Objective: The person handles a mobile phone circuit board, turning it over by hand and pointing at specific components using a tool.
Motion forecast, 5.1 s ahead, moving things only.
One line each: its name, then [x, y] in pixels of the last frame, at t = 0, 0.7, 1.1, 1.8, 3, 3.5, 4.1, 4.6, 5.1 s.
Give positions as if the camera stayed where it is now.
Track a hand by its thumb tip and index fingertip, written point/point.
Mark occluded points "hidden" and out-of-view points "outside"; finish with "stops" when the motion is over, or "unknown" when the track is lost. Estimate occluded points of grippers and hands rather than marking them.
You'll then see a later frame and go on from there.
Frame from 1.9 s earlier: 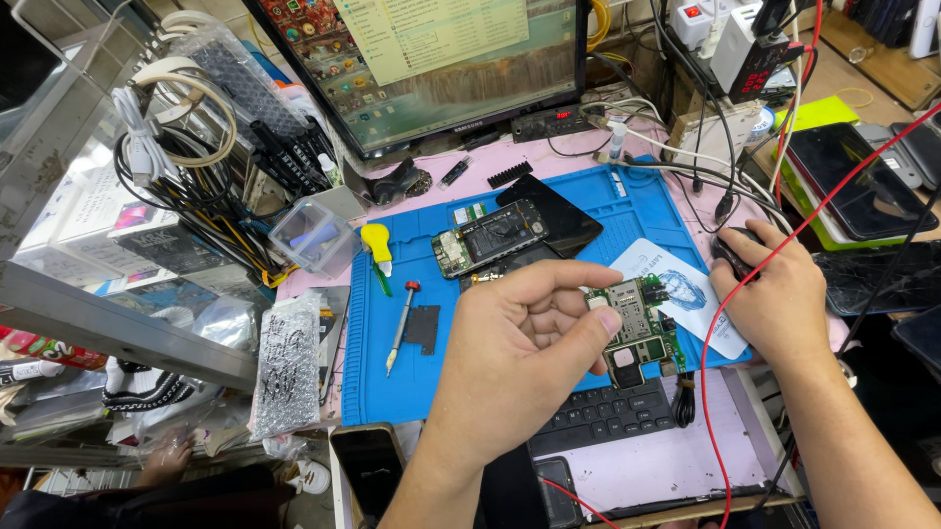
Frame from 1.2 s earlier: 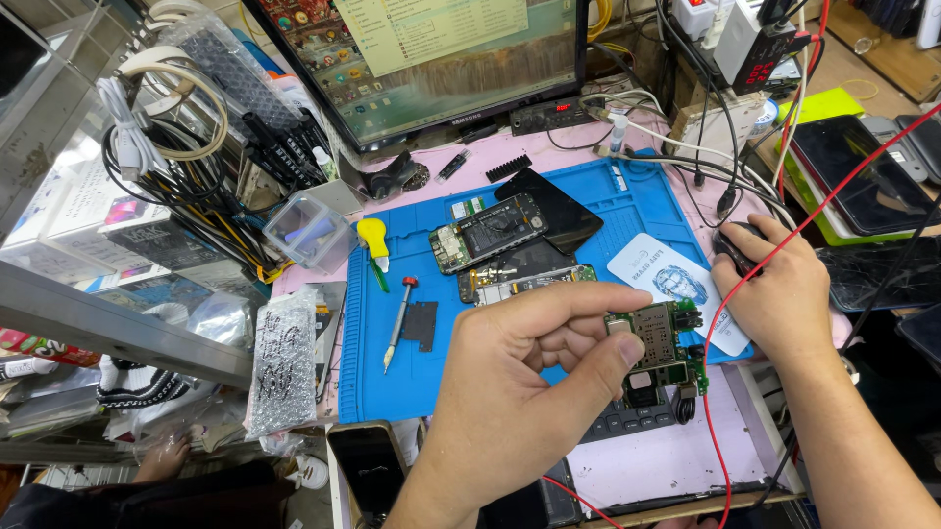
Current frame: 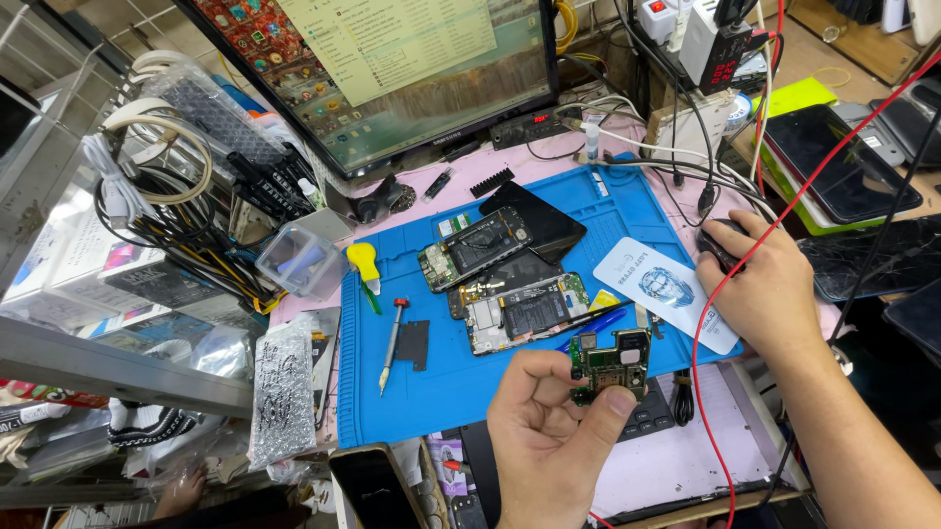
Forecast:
green phone circuit board: [609, 367] [607, 370] [606, 370] [605, 370] [606, 375] [505, 314] [495, 324] stops
left hand: [623, 395]/[583, 375] [619, 397]/[579, 373] [618, 397]/[578, 374] [616, 399]/[578, 377] [616, 403]/[576, 380] [496, 327]/[482, 282] [486, 331]/[470, 308] [478, 325]/[468, 299] [473, 323]/[469, 296]

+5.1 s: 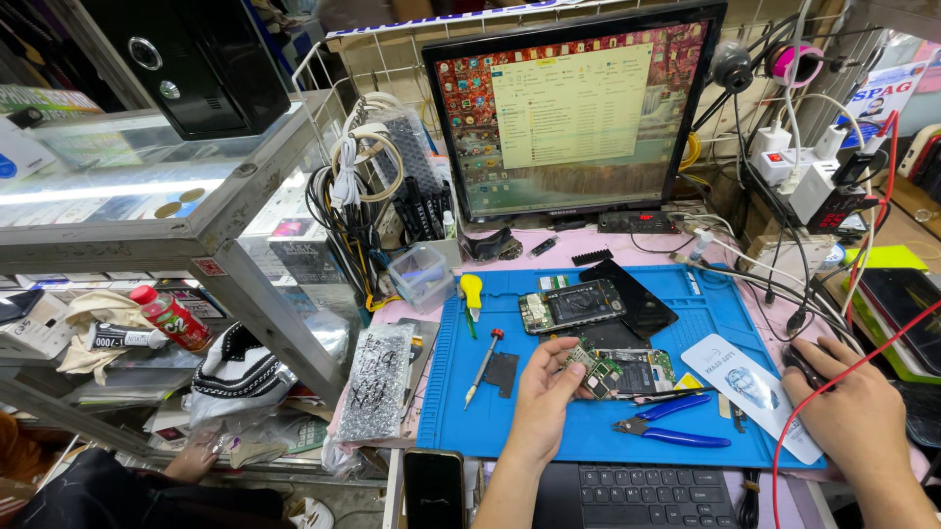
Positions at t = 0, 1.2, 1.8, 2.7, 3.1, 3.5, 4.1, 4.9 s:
left hand: [580, 365]/[578, 342] [599, 389]/[576, 332] [607, 397]/[581, 332] [610, 400]/[581, 336] [614, 404]/[591, 334] stops
right hand: [791, 372]/[801, 350] [792, 373]/[799, 349] [791, 372]/[799, 348] [792, 372]/[799, 349] [791, 371]/[799, 348] [793, 372]/[800, 348] [793, 371]/[801, 347] [794, 371]/[830, 349]

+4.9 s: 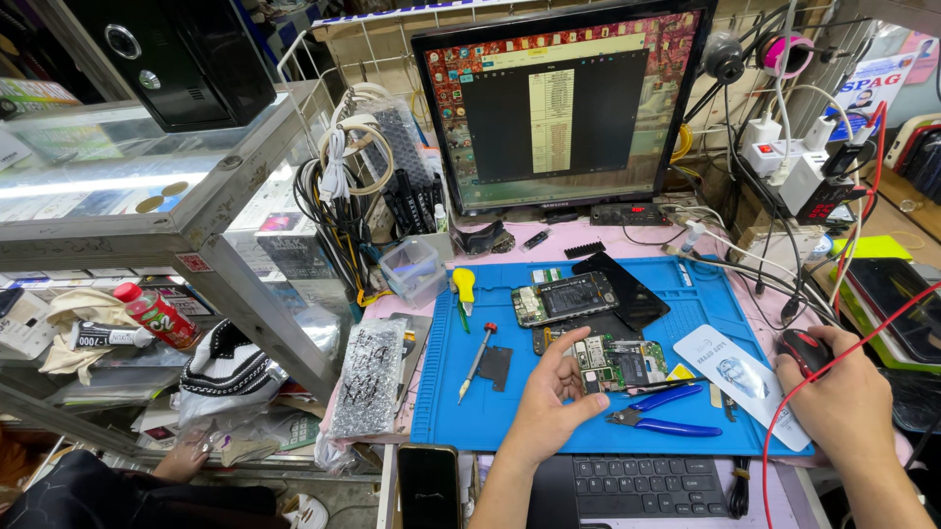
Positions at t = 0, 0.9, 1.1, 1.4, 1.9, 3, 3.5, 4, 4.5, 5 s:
right hand: [782, 361]/[816, 340] [780, 360]/[801, 333] [780, 361]/[808, 340] [781, 361]/[804, 338] [782, 363]/[804, 337] [785, 361]/[789, 341] [784, 363]/[788, 341] [785, 364]/[802, 329] stops

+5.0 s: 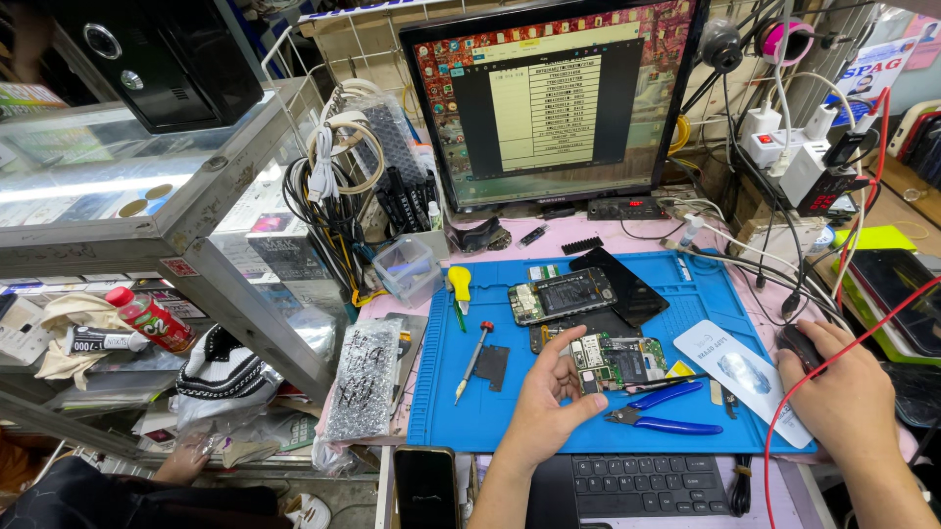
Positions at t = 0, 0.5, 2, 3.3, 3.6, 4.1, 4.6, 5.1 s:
green phone circuit board: [591, 364] [592, 364] [595, 364] [658, 373] [669, 382] [672, 382] [640, 371] [597, 359]
left hand: [605, 403]/[583, 329] [606, 403]/[583, 330] [605, 404]/[585, 329] [661, 426]/[646, 330] [667, 430]/[661, 340] [669, 434]/[665, 340] [640, 414]/[626, 331] [602, 394]/[590, 327]

